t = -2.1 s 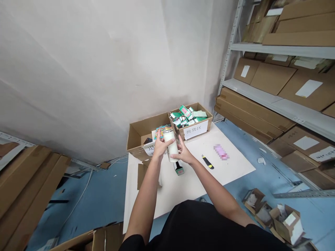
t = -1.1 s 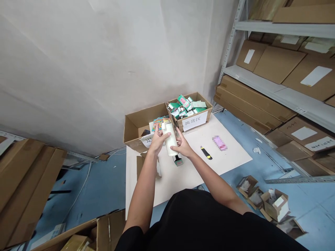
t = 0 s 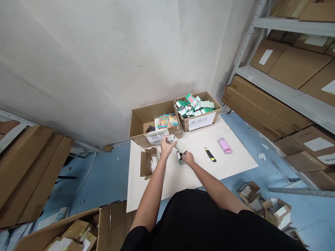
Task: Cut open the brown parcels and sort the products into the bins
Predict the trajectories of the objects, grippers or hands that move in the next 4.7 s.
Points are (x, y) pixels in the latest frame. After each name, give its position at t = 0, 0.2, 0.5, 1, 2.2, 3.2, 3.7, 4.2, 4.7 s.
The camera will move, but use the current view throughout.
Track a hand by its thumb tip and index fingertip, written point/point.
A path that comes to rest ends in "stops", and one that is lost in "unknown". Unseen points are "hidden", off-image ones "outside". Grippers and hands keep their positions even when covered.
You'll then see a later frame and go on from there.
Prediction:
white cylindrical bottle: (176, 144) (177, 147) (177, 149) (175, 150) hidden hidden hidden hidden hidden
green and white product carton: (181, 158) (180, 158) (181, 159) (180, 159) (181, 159) (181, 159) (191, 139) (204, 92) (212, 95)
left hand: (176, 142)/(170, 134) (178, 145)/(172, 138) (178, 148)/(172, 141) (178, 152)/(172, 142) (177, 162)/(178, 155) (179, 162)/(178, 155) (191, 138)/(188, 135) (207, 92)/(203, 87) unknown
right hand: (182, 157)/(182, 152) (184, 155)/(183, 156) (183, 154)/(184, 159) (182, 153)/(184, 159) (183, 161)/(184, 156) (182, 163)/(183, 157) (194, 139)/(194, 134) (208, 93)/(208, 86) (206, 101)/(203, 95)

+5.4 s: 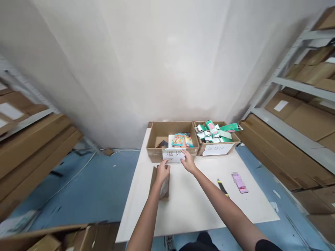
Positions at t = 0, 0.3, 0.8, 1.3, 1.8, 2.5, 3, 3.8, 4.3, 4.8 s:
open brown box with white padding: (161, 184) (161, 183) (202, 181) outside hidden hidden hidden hidden hidden hidden
left hand: (168, 167)/(170, 160) (154, 208)/(157, 199) (194, 200)/(197, 199) outside outside outside/(185, 236) outside outside outside outside
right hand: (181, 160)/(179, 151) (161, 201)/(158, 194) (209, 206)/(207, 204) outside outside (203, 245)/(198, 226) outside outside outside outside

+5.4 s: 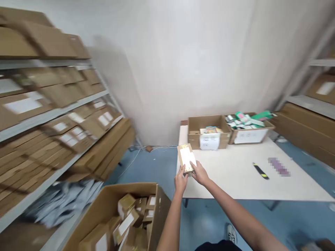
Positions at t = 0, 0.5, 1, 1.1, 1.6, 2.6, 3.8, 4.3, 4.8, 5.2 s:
taped brown parcel with white label: (187, 158) (224, 163) (220, 165) (221, 165) (227, 164) (228, 162) (234, 165) stops
black and yellow utility knife: (261, 171) (261, 171) (260, 167) (259, 168) (246, 160) (237, 169) (252, 163) (260, 168) (239, 153) (247, 166)
left hand: (186, 176)/(185, 164) (224, 172)/(223, 164) (220, 169)/(219, 155) (222, 169)/(219, 155) (229, 170)/(222, 156) (230, 169)/(224, 157) (240, 169)/(236, 164) (241, 168)/(236, 162) (234, 170)/(229, 166) (233, 168)/(236, 159)
right hand: (193, 174)/(190, 162) (234, 176)/(228, 167) (262, 170)/(262, 165) (263, 173)/(263, 167) (249, 162)/(248, 160) (241, 171)/(236, 167) (259, 165)/(254, 160) (266, 169)/(260, 164) (237, 156)/(242, 151) (244, 167)/(248, 161)

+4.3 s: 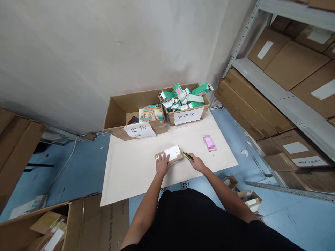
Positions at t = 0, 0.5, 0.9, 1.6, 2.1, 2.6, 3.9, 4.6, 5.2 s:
taped brown parcel with white label: (169, 155) (164, 156) (166, 155) (166, 159) (167, 159) (168, 159) hidden (141, 163) (145, 160)
black and yellow utility knife: (188, 156) (173, 141) (178, 154) (182, 154) (186, 161) (181, 150) (138, 162) (136, 160) (156, 170)
left hand: (170, 162)/(169, 155) (163, 166)/(160, 160) (163, 162)/(168, 151) (170, 165)/(165, 157) (171, 164)/(165, 157) (167, 165)/(162, 160) unknown
right hand: (191, 159)/(188, 154) (169, 149)/(176, 140) (174, 160)/(180, 151) (184, 158)/(181, 152) (188, 163)/(185, 158) (175, 154)/(182, 149) (140, 164)/(142, 165) (139, 163)/(141, 152) (159, 175)/(159, 166)

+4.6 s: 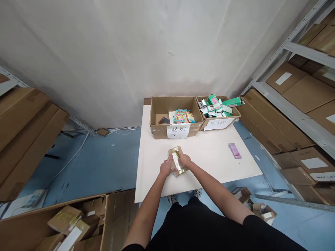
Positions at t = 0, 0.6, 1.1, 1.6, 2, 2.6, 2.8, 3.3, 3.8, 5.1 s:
taped brown parcel with white label: (177, 160) (181, 158) (202, 156) (202, 154) (202, 154) (203, 155) (204, 155) (202, 157) (202, 156) (196, 161)
black and yellow utility knife: (178, 155) (198, 168) (211, 145) (217, 154) (223, 160) (210, 142) (213, 149) (211, 143) (216, 153) hidden
left hand: (176, 170)/(173, 155) (182, 166)/(175, 155) (204, 163)/(200, 159) (202, 160)/(200, 152) (203, 160)/(199, 153) (201, 163)/(199, 160) (199, 160)/(205, 153) (202, 163)/(200, 155) (203, 162)/(200, 155) (196, 163)/(187, 161)
right hand: (179, 159)/(178, 150) (199, 172)/(197, 164) (209, 151)/(213, 143) (221, 157)/(218, 152) (227, 162)/(223, 157) (208, 146)/(213, 141) (211, 153)/(216, 147) (212, 145)/(214, 140) (220, 156)/(216, 151) unknown

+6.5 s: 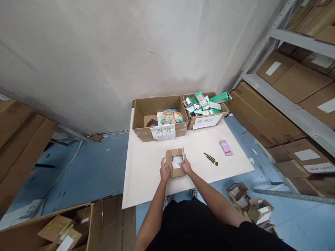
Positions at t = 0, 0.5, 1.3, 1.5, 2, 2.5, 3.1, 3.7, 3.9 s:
taped brown parcel with white label: (176, 162) (179, 162) (169, 161) (170, 161) stops
green and pink product carton in wrap: (177, 162) (177, 162) (177, 162) (177, 162) (163, 166) (160, 165) (162, 161) (162, 160) (159, 162)
left hand: (167, 165)/(167, 159) (176, 175)/(178, 177) (167, 177)/(168, 177) (166, 176)/(167, 177) (167, 176)/(168, 178) (167, 177)/(168, 177) (169, 176)/(170, 174) stops
right hand: (181, 163)/(183, 155) (189, 160)/(185, 156) (174, 160)/(172, 153) (173, 172)/(168, 161) (172, 173)/(166, 159) (173, 165)/(168, 155) (170, 164)/(171, 156) (168, 162)/(170, 154) (168, 160)/(168, 154)

